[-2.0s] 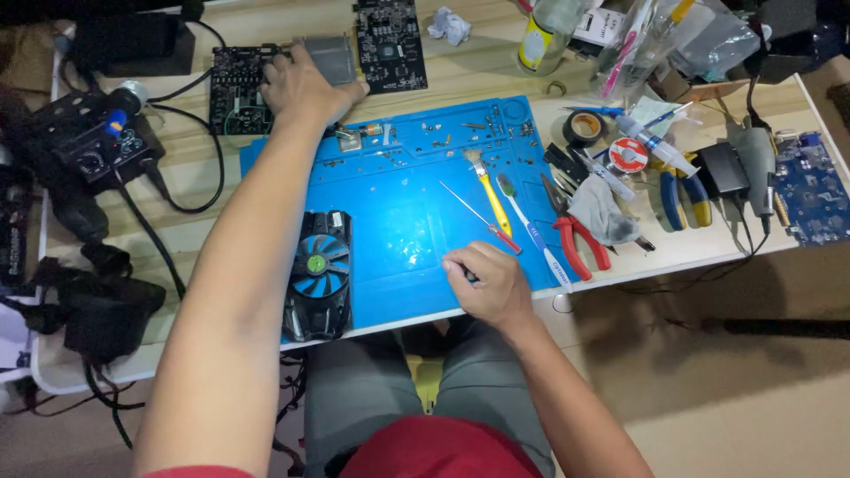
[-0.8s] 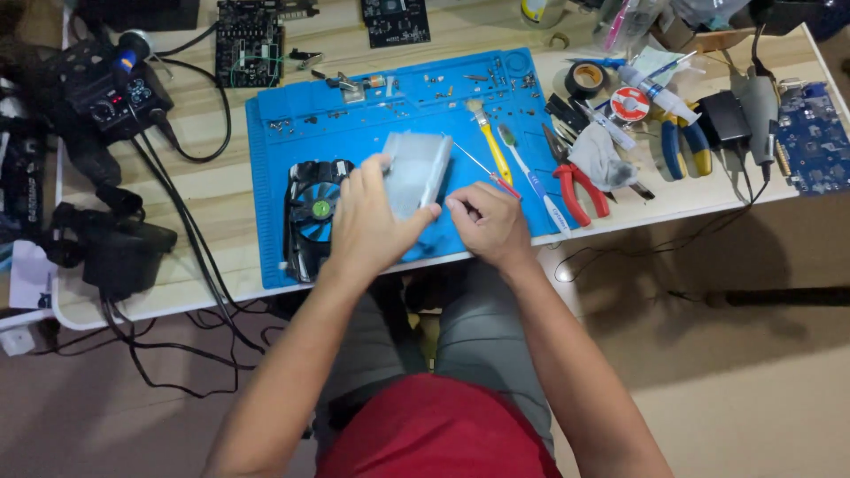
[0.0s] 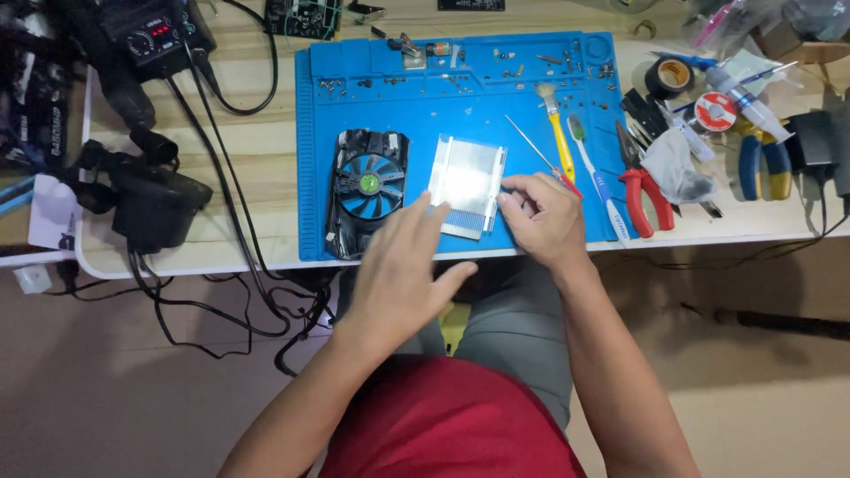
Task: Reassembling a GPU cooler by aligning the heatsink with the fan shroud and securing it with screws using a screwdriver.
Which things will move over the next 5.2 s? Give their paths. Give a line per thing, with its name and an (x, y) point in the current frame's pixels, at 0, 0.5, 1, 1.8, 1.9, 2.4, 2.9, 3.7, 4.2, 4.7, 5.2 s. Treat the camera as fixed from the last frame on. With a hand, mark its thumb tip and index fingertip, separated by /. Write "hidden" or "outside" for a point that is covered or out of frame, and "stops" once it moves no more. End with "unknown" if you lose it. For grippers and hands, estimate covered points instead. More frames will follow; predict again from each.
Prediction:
silver finned heatsink: (466, 186) (466, 186) (466, 186) (487, 181) (479, 182) (481, 194) (490, 190) (519, 202) stops
black GPU fan shroud: (368, 191) (369, 188) (369, 191) (369, 191) (369, 191) (369, 191) (369, 191) (369, 191) (369, 191) (369, 185) (393, 178)
left hand: (469, 268)/(447, 202) (398, 240)/(338, 170) (475, 256)/(454, 208) (462, 209)/(478, 168) (433, 203)/(471, 173) (431, 196)/(473, 184) (445, 191)/(490, 189) (540, 270)/(496, 182) (317, 185)/(317, 180) (339, 190)/(330, 176) (364, 181)/(384, 158)
right hand: (502, 192)/(502, 185) (474, 216)/(495, 176) (512, 196)/(502, 176) (522, 189)/(519, 166) (539, 184)/(532, 155) (517, 191)/(527, 156) (526, 190)/(541, 148) (564, 181)/(556, 149) stops

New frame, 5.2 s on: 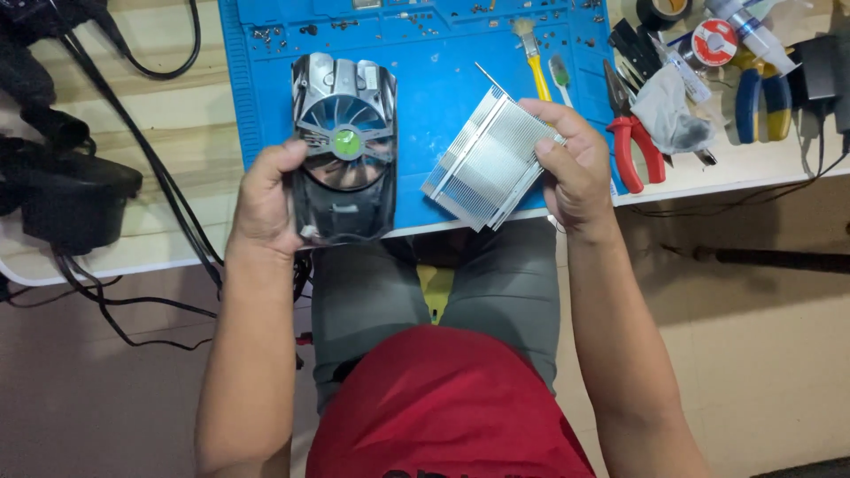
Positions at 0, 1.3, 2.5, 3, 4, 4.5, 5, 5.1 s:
silver finned heatsink: (491, 159) (511, 173) (501, 157) (425, 143) (476, 183) stops
black GPU fan shroud: (345, 149) (454, 156) (465, 158) (382, 156) (445, 181) (452, 177) (423, 157) (420, 155)
left hand: (313, 154)/(334, 124) (481, 193)/(421, 103) (491, 196)/(451, 104) (391, 161)/(439, 144) (448, 187)/(456, 117) (458, 190)/(461, 116) (413, 124)/(453, 117) (407, 117)/(451, 113)
right hand: (545, 138)/(533, 98) (539, 136)/(528, 111) (548, 94)/(495, 100) (427, 219)/(484, 82) (442, 224)/(504, 115) (442, 222)/(512, 116) stops

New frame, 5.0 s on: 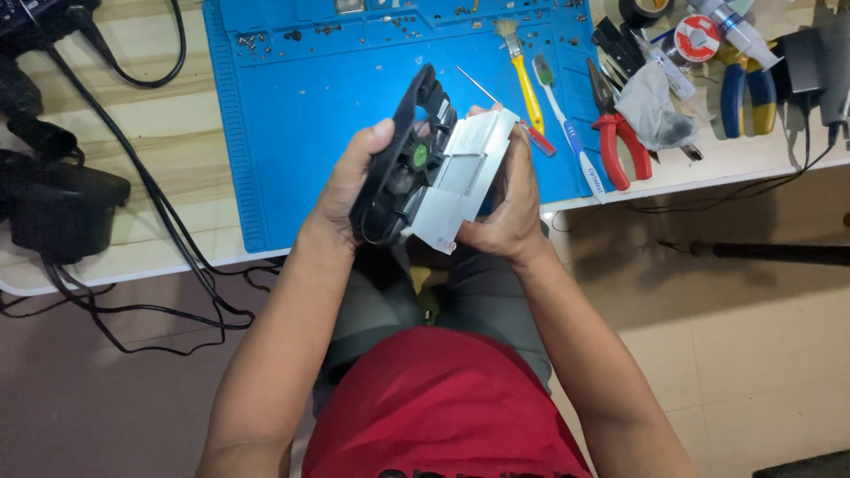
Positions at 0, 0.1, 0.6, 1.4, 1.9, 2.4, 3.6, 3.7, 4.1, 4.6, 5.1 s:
silver finned heatsink: (464, 179) (463, 179) (454, 171) (460, 163) (455, 167) (447, 154) (432, 151) (431, 150) (438, 164) (433, 183) (460, 167)
black GPU fan shroud: (405, 159) (402, 157) (422, 161) (430, 158) (433, 160) (415, 149) (401, 158) (402, 161) (409, 168) (403, 183) (419, 163)
left hand: (394, 127)/(436, 118) (389, 119)/(434, 114) (424, 146)/(446, 116) (433, 144)/(444, 105) (437, 136)/(454, 118) (413, 92)/(470, 139) (394, 120)/(462, 141) (396, 126)/(460, 142) (408, 138)/(469, 153) (407, 146)/(453, 174) (455, 197)/(390, 95)
right hand: (431, 223)/(496, 112) (431, 223)/(494, 113) (432, 213)/(488, 108) (435, 208)/(502, 104) (433, 211)/(484, 108) (433, 199)/(485, 95) (441, 209)/(405, 218) (415, 226)/(412, 232) (424, 220)/(419, 221) (450, 219)/(448, 203) (468, 214)/(466, 165)

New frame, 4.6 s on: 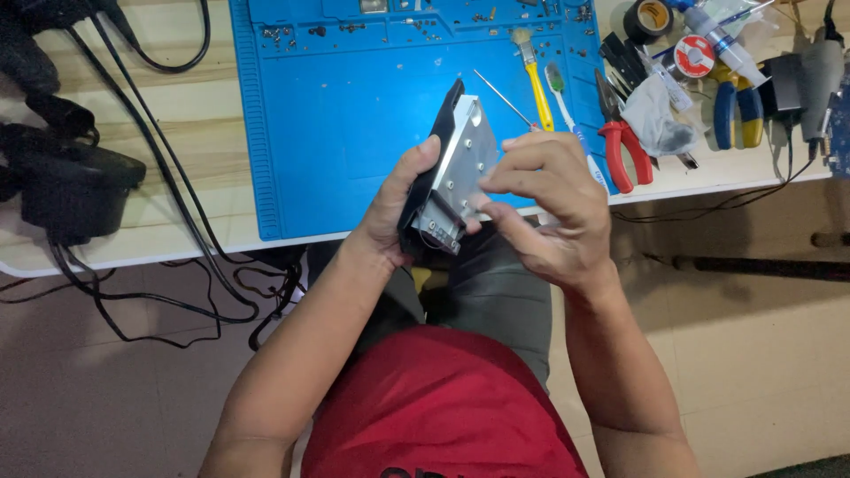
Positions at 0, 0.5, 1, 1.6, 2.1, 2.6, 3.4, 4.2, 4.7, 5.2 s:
silver finned heatsink: (460, 170) (487, 155) (443, 171) (450, 171) (457, 173) (458, 170) (463, 159) stops
black GPU fan shroud: (430, 169) (446, 151) (440, 146) (432, 166) (437, 171) (439, 168) (444, 158) stops
left hand: (438, 132)/(478, 163) (484, 181)/(418, 86) (408, 142)/(395, 71) (425, 142)/(446, 100) (418, 142)/(434, 125) (413, 145)/(432, 122) (403, 124)/(398, 106) (415, 132)/(399, 104) (413, 130)/(402, 107) (426, 129)/(410, 110)
right hand: (480, 202)/(480, 186) (497, 198)/(492, 153) (485, 149)/(472, 129) (482, 198)/(496, 140) (476, 169)/(471, 147) (481, 164)/(485, 159) (488, 148)/(488, 142) (500, 155)/(501, 140) (527, 149)/(510, 147) (518, 143)/(508, 143)

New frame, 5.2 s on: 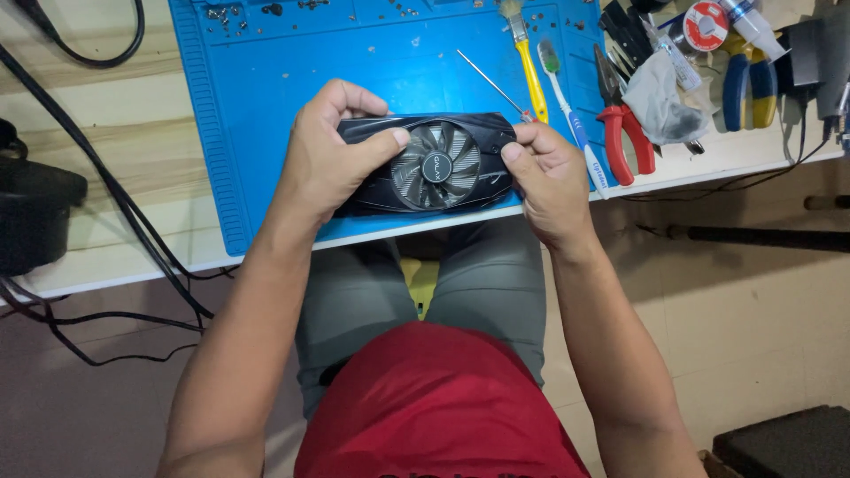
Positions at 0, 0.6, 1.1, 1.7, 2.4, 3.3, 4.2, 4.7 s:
silver finned heatsink: (454, 165) (424, 169) (424, 167) (431, 169) (461, 156) stops
right hand: (508, 144)/(497, 144) (457, 194)/(465, 142) (452, 193)/(470, 150) (467, 196)/(470, 171) (461, 194)/(471, 186) stops

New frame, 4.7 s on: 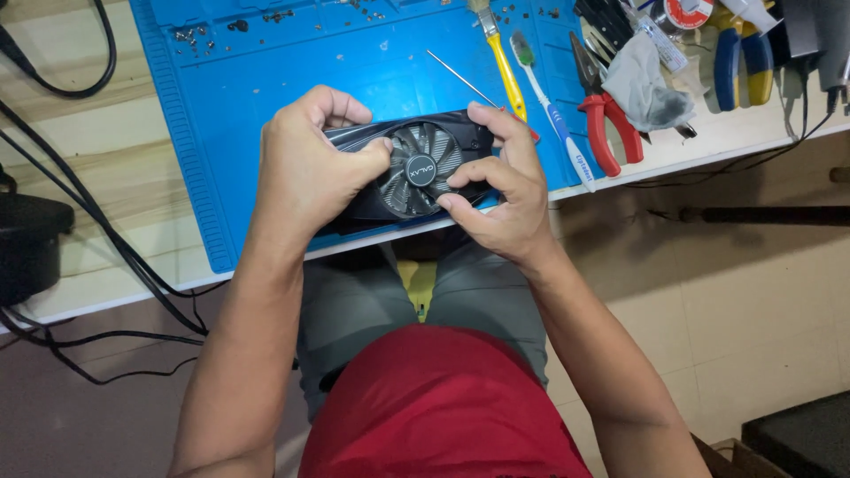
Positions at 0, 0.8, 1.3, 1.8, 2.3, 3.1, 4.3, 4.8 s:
silver finned heatsink: (440, 159) (441, 159) (440, 159) (440, 158) (433, 155) (428, 157) (387, 166) (387, 166)
black GPU fan shroud: (417, 170) (419, 171) (417, 170) (416, 169) (410, 166) (406, 163) (397, 165) (397, 165)
left hand: (383, 142)/(368, 122) (385, 143)/(368, 125) (384, 141)/(369, 122) (384, 140)/(367, 122) (378, 138)/(361, 123) (371, 141)/(359, 128) (236, 89)/(242, 96) (160, 36)/(165, 41)
right hand: (439, 192)/(453, 184) (444, 193)/(454, 182) (443, 192)/(454, 182) (442, 190)/(452, 181) (438, 192)/(447, 170) (431, 188)/(442, 154) unknown

